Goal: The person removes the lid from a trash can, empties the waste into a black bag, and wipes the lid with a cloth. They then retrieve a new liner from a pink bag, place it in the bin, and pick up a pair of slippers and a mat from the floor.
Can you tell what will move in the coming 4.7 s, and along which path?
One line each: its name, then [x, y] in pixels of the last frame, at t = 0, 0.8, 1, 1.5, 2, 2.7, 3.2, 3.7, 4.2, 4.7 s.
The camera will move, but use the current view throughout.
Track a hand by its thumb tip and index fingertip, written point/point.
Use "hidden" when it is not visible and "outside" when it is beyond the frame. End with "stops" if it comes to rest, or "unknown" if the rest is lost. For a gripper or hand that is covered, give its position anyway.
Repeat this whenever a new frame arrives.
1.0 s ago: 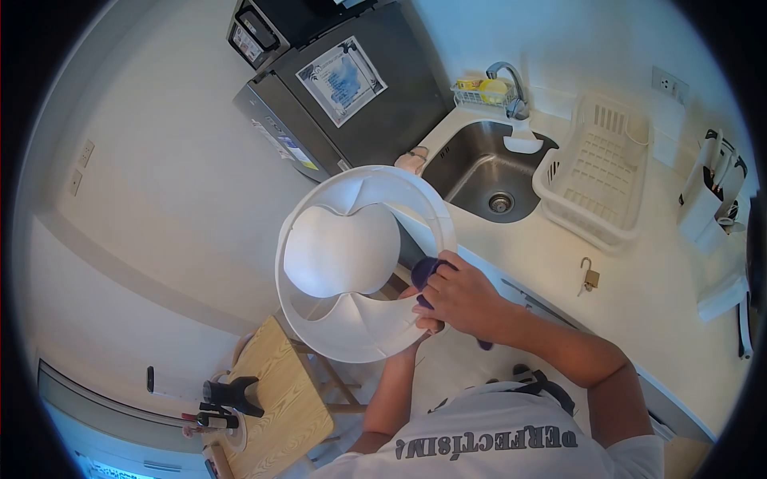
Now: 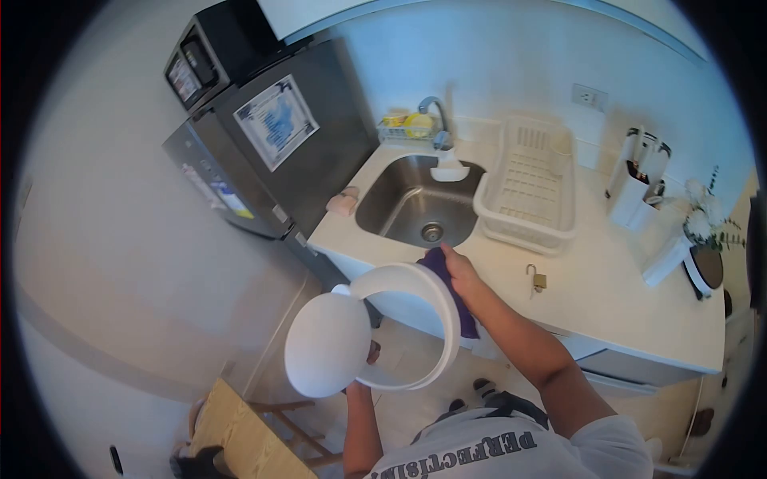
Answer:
white swing-top trash can lid: [372, 328] [646, 376] [705, 402] hidden hidden [745, 275] [736, 278] [731, 293] stops
purple cloth: [448, 285] [492, 267] [492, 267] hidden hidden hidden hidden hidden hidden hidden
left hand: [350, 343]/[360, 343] [587, 352]/[586, 341] [689, 375]/[687, 367] unknown
right hand: [444, 240]/[426, 249] [681, 400]/[685, 363] unknown

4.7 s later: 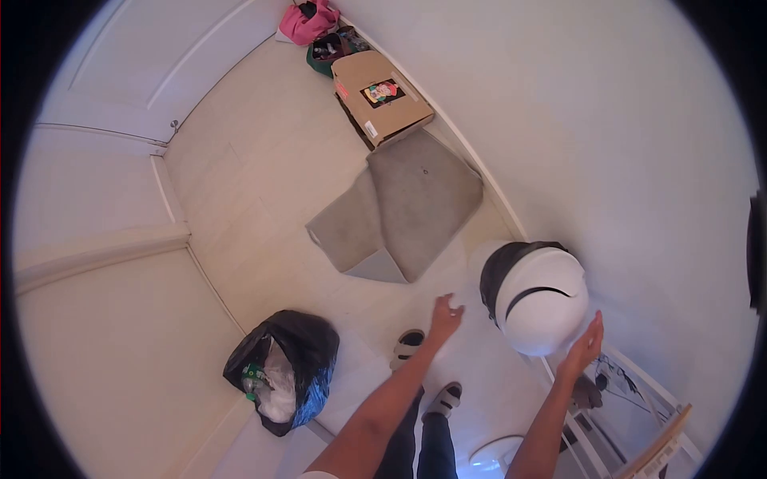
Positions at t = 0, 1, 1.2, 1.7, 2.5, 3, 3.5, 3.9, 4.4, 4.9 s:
white swing-top trash can lid: [542, 301] [557, 308] [557, 316] [547, 311] [551, 305] [550, 303] [544, 291] [544, 299] [544, 299] hidden
gray floor mat: [398, 208] [356, 239] [315, 238] [202, 217] [222, 214] [222, 214] [222, 214] [222, 214] hidden hidden
left hand: [461, 309]/[454, 290] [297, 242]/[300, 241] [206, 241]/[213, 240] [117, 278]/[127, 268] [541, 304]/[518, 267] [546, 300]/[520, 266] [536, 288]/[507, 266] [485, 357]/[457, 329] outside/[477, 458] outside
right hand: [595, 320]/[597, 312] [525, 341]/[542, 321] [548, 350]/[567, 329] [549, 347]/[571, 324] [591, 337]/[579, 334] [594, 325]/[568, 314] [591, 320]/[568, 311] [513, 438]/[509, 428] outside outside

